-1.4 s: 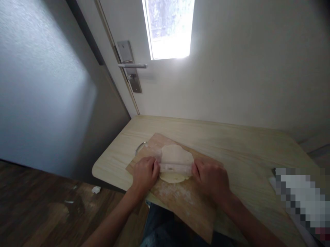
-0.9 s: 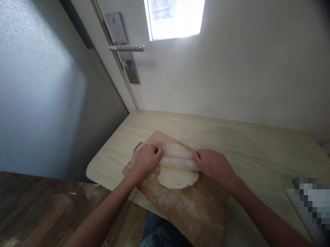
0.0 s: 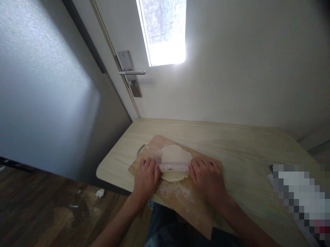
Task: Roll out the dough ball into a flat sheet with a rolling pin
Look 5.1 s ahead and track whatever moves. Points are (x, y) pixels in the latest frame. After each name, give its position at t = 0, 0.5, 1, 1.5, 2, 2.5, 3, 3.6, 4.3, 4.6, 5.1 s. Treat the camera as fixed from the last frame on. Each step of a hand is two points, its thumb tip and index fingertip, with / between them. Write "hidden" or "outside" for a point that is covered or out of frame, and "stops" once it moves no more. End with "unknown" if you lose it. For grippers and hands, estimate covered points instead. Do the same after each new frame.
wooden rolling pin: (174, 167) (175, 156) (176, 152) (173, 162) (174, 158) (174, 157) (177, 165) (175, 160) (175, 160) (176, 164) (176, 161)
left hand: (158, 165)/(157, 170) (160, 144)/(159, 148) (161, 138)/(159, 143) (157, 159)/(157, 163) (159, 149)/(156, 157) (159, 147)/(156, 154) (168, 160)/(163, 164) (169, 151)/(161, 159) (167, 153)/(161, 159) (167, 160)/(164, 163) (168, 154)/(161, 161)
right hand: (192, 166)/(193, 169) (190, 147)/(192, 151) (191, 142)/(192, 147) (190, 162)/(189, 160) (188, 153)/(192, 161) (188, 151)/(192, 158) (189, 163)/(190, 164) (186, 153)/(191, 161) (186, 154)/(190, 160) (188, 164)/(190, 164) (186, 156)/(190, 162)

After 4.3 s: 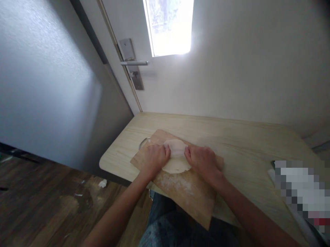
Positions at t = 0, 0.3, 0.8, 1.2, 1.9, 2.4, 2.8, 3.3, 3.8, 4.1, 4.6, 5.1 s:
wooden rolling pin: (176, 153) (177, 157) (177, 154) (176, 152) (177, 155) (177, 158) (177, 157) (177, 154) (177, 159) (178, 158) (178, 158) (178, 154)
left hand: (168, 146)/(162, 152) (168, 153)/(165, 156) (169, 147)/(162, 154) (171, 142)/(163, 150) (168, 151)/(164, 155) (164, 154)/(159, 159) (164, 148)/(158, 157) (165, 144)/(159, 152) (165, 157)/(162, 160) (165, 158)/(163, 162) (166, 150)/(160, 160) (167, 145)/(160, 154)
right hand: (188, 148)/(191, 154) (189, 157)/(191, 158) (188, 150)/(191, 156) (187, 145)/(191, 152) (188, 155)/(191, 157) (190, 160)/(196, 160) (189, 151)/(195, 158) (189, 147)/(195, 155) (191, 157)/(196, 159) (194, 154)/(197, 157) (192, 149)/(195, 154) (191, 145)/(195, 152)

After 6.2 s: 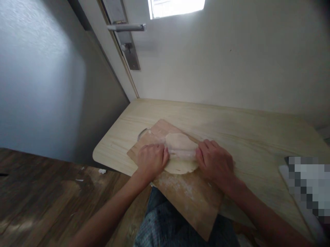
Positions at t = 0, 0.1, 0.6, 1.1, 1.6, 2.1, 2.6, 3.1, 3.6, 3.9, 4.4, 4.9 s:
wooden rolling pin: (180, 155) (181, 154) (179, 143) (180, 142) (178, 142) (177, 141) (178, 148) (178, 147) (178, 143) (178, 143) (177, 147) (177, 143)
left hand: (167, 149)/(162, 154) (167, 147)/(161, 154) (166, 134)/(159, 142) (167, 135)/(160, 140) (163, 135)/(158, 141) (163, 134)/(158, 140) (164, 144)/(160, 148) (163, 142)/(159, 149) (164, 134)/(160, 139) (164, 136)/(159, 142) (164, 145)/(160, 147) (164, 135)/(164, 128)
right hand: (199, 150)/(200, 153) (198, 148)/(199, 151) (194, 134)/(196, 139) (194, 135)/(196, 140) (194, 135)/(197, 141) (195, 135)/(198, 141) (195, 143)/(197, 144) (193, 139)/(197, 144) (191, 132)/(192, 134) (192, 133)/(194, 135) (194, 141)/(189, 133) (191, 133)/(187, 126)

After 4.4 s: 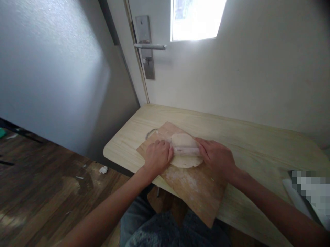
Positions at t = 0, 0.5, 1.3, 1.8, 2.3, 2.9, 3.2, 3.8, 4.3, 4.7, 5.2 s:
wooden rolling pin: (185, 151) (184, 147) (184, 142) (184, 145) (186, 146) (186, 149) (186, 148) (184, 144) (184, 142) (185, 150) (185, 151)
left hand: (172, 148)/(168, 150) (172, 138)/(173, 132) (171, 129)/(170, 127) (171, 135)/(168, 129) (162, 136)/(163, 134) (163, 138)/(159, 133) (161, 138)/(160, 134) (161, 130)/(159, 131) (161, 130)/(158, 128) (162, 143)/(163, 139) (163, 145)/(163, 137)
right hand: (201, 146)/(196, 139) (198, 139)/(194, 132) (196, 130)/(196, 125) (199, 137)/(197, 132) (212, 139)/(204, 135) (210, 143)/(210, 150) (209, 142)/(210, 149) (206, 138)/(209, 145) (207, 136)/(205, 140) (209, 147)/(203, 143) (208, 147)/(202, 142)

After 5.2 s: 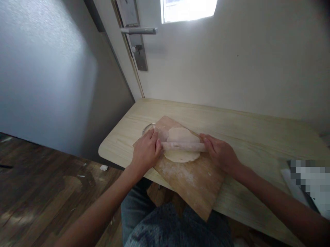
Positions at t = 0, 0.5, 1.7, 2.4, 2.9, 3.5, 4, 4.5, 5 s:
wooden rolling pin: (182, 146) (182, 142) (180, 153) (180, 144) (180, 134) (180, 136) (179, 140) (178, 145) (177, 152)
left hand: (159, 141)/(159, 133) (159, 131)/(160, 125) (161, 154)/(158, 142) (166, 134)/(163, 127) (165, 116)/(162, 123) (161, 121)/(160, 125) (162, 128)/(161, 127) (163, 140)/(160, 132) (162, 153)/(158, 142)
right hand: (206, 142)/(200, 136) (202, 132)/(197, 125) (203, 156)/(199, 144) (195, 134)/(192, 127) (191, 119)/(191, 116) (193, 123)/(192, 121) (193, 130)/(191, 123) (194, 142)/(192, 134) (194, 154)/(192, 142)

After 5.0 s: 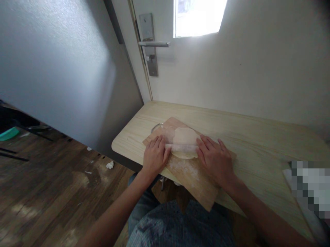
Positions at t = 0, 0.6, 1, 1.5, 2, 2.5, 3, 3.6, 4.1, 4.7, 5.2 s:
wooden rolling pin: (183, 148) (182, 155) (184, 163) (185, 159) (187, 151) (189, 154) (190, 151) (190, 152) (188, 153) (189, 155) (190, 161)
left hand: (170, 148)/(166, 139) (168, 163)/(165, 148) (168, 172)/(167, 157) (166, 164)/(168, 155) (180, 153)/(170, 150) (180, 157)/(186, 143) (176, 158)/(190, 142) unknown
right hand: (198, 150)/(197, 140) (198, 164)/(198, 151) (201, 175)/(200, 159) (207, 163)/(201, 156) (201, 151)/(194, 140) (201, 151)/(194, 141) (202, 140)/(197, 137) (200, 143)/(196, 128) (198, 150)/(194, 131) (198, 155)/(194, 134) (199, 167)/(195, 146)

